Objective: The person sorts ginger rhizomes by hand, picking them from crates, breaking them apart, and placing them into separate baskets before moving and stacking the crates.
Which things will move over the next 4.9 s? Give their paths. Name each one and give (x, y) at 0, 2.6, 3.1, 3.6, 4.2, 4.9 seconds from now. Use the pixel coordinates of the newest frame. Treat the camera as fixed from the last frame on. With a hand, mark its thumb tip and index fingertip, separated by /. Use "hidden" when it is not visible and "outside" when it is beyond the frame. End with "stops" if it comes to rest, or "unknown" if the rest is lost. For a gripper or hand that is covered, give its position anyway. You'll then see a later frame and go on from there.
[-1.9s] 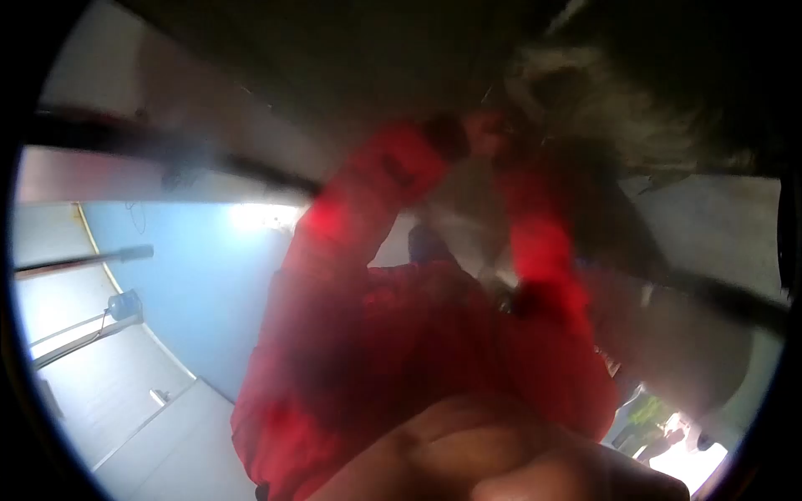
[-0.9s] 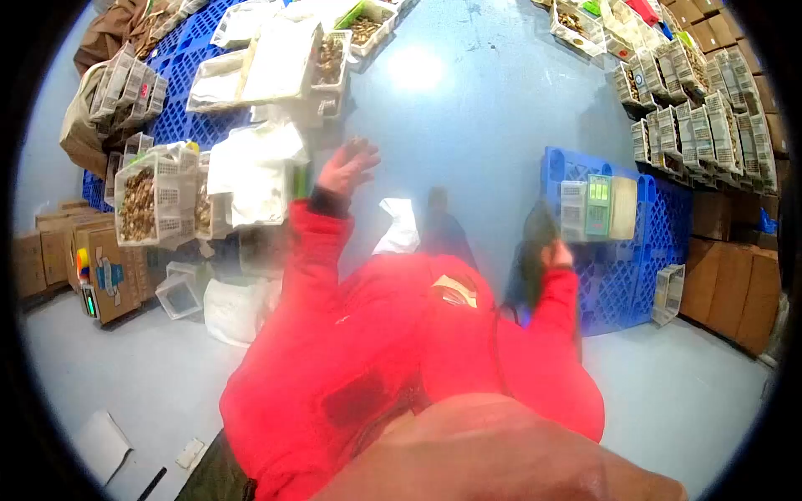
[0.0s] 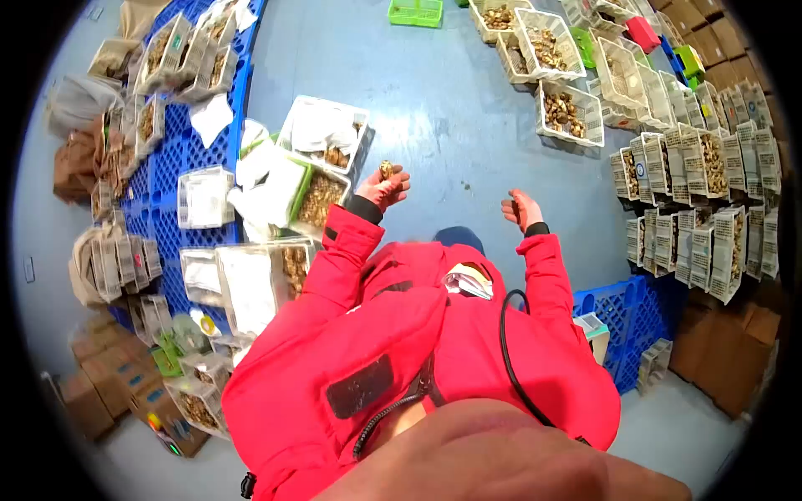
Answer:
ginger rhizome: (386, 169) outside outside hidden hidden hidden
left hand: (399, 177)/(398, 169) outside outside outside outside outside
right hand: (514, 193)/(508, 196) outside outside outside outside outside

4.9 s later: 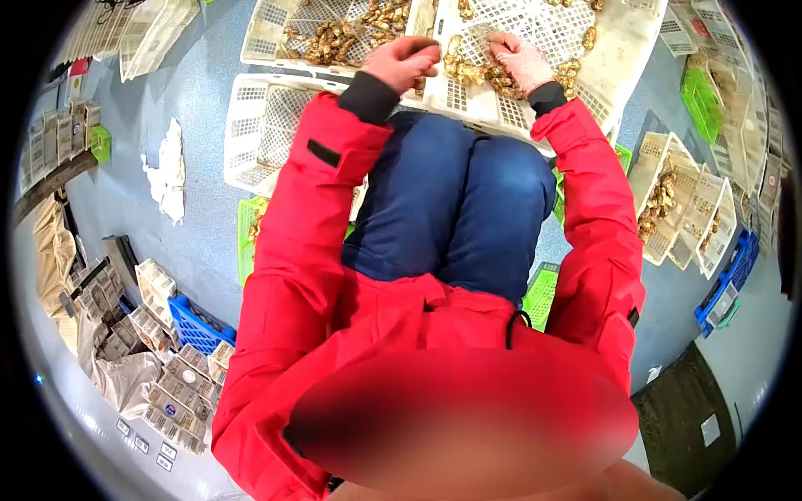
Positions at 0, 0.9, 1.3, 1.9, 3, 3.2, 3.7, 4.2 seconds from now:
left hand: (424, 52)/(429, 43) (366, 31)/(356, 25) (432, 46)/(441, 39) (456, 39)/(469, 44) (402, 28)/(426, 26) (408, 32)/(424, 25) (412, 10)/(433, 16) (384, 1)/(387, 0)
right hand: (490, 52)/(486, 42) (482, 14)/(482, 3) (481, 27)/(480, 11) (488, 55)/(481, 29) (488, 57)/(480, 55) (462, 39)/(474, 36) (497, 4)/(494, 2) outside

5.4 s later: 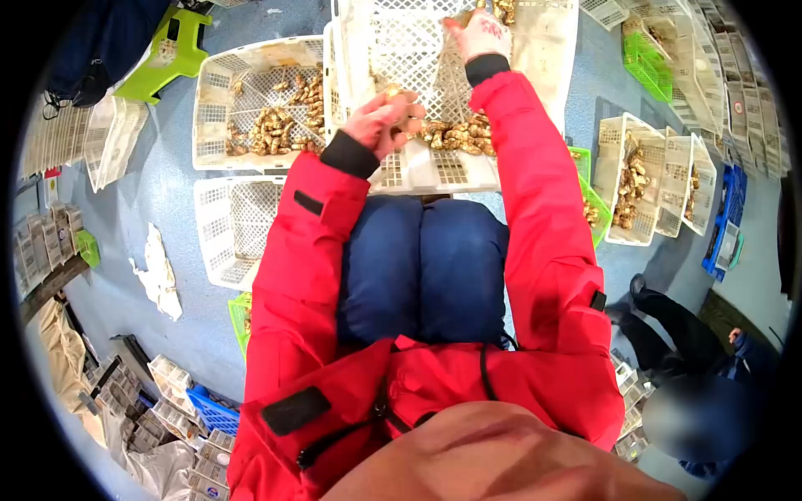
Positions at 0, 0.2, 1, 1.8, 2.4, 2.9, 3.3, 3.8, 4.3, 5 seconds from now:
left hand: (395, 99)/(412, 98) (288, 115)/(295, 106) (382, 128)/(394, 121) (409, 135)/(413, 122) (294, 120)/(311, 111) (456, 219)/(470, 208) (427, 216)/(439, 195) (254, 122)/(250, 107) (529, 224)/(530, 198) (672, 327)/(663, 319)
right hand: (452, 20)/(475, 14) (475, 28)/(469, 23) (520, 159)/(516, 139) (449, 115)/(436, 96) (498, 128)/(491, 123) (468, 273)/(478, 239) (500, 360)/(514, 322) (609, 410)/(614, 399) (626, 363)/(626, 348) (584, 385)/(579, 388)

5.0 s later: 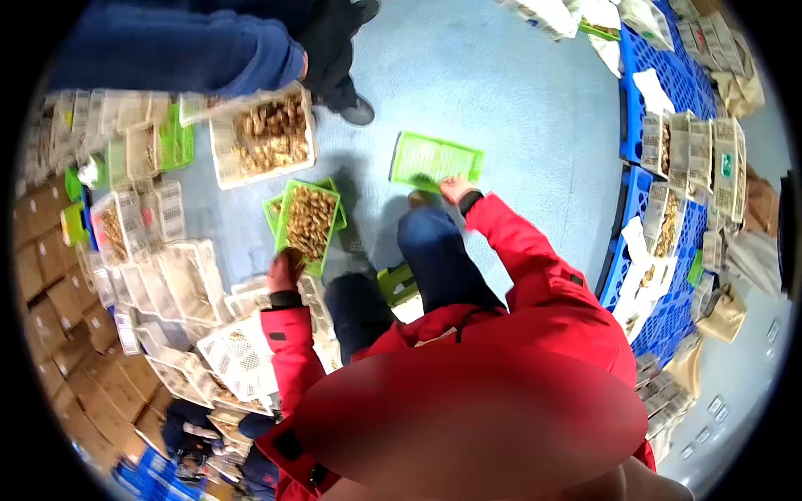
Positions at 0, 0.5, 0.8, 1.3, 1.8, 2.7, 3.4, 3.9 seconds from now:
white cover cloth: (551, 13) (551, 13) (551, 13) (551, 13) (551, 13) (557, 44) (559, 48) (558, 34)
left hand: (281, 255)/(286, 248) (290, 181)/(295, 176) (322, 100)/(327, 104) outside outside outside outside outside
right hand: (437, 185)/(439, 193) (556, 128)/(549, 129) (577, 41)/(572, 41) outside outside (572, 28)/(564, 32) (637, 52)/(632, 58) (604, 41)/(599, 39)

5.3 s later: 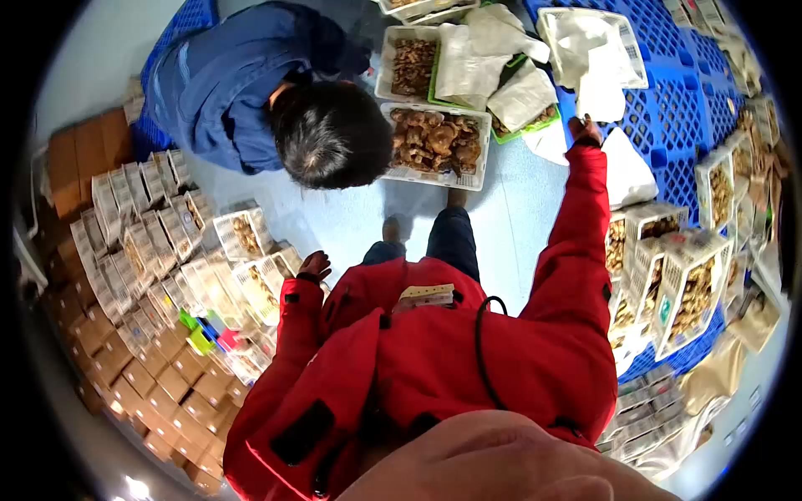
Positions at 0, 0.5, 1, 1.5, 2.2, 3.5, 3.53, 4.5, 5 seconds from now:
white cover cloth: (599, 85) (533, 115) (526, 122) (526, 122) hidden hidden hidden hidden hidden
pink rubber glove: hidden hidden hidden hidden hidden hidden hidden (366, 442) (392, 444)
left hand: (317, 253)/(318, 250) (335, 286)/(337, 284) (322, 288)/(326, 286) (359, 337)/(364, 333) (379, 367)/(382, 364) (358, 409)/(358, 403) (349, 415)/(349, 408) (383, 458)/(378, 455) (410, 453)/(403, 452)
right hand: (587, 111)/(586, 109) (549, 116)/(544, 118) (484, 204)/(487, 209) (366, 235)/(375, 237) (317, 269)/(322, 267) (284, 424)/(288, 421) (285, 426)/(290, 424) (297, 432)/(305, 435) (334, 435)/(335, 432)

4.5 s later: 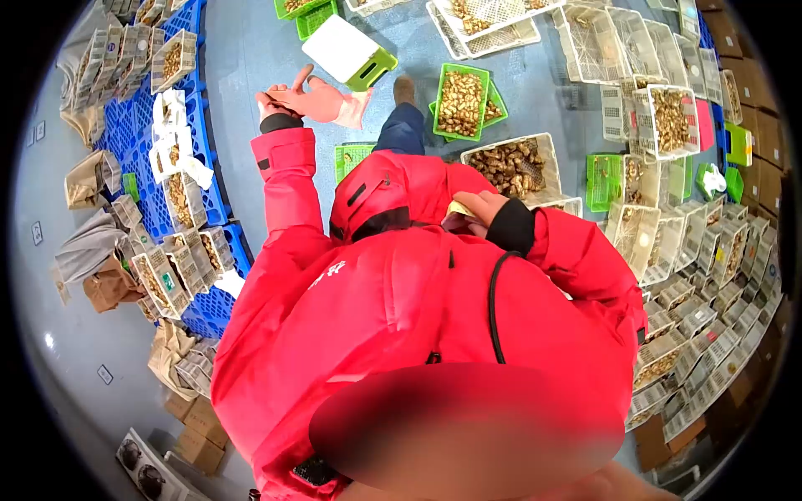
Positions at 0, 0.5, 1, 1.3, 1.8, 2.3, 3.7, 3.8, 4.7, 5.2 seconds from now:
pink rubber glove: (321, 101) (311, 22) outside outside outside outside outside outside (479, 8) (474, 3)
left hand: (259, 90)/(274, 90) (268, 18)/(282, 11) outside outside outside outside outside outside outside outside
right hand: (470, 229)/(460, 196) (415, 104)/(423, 96) outside outside outside outside outside outside outside/(477, 0) outside

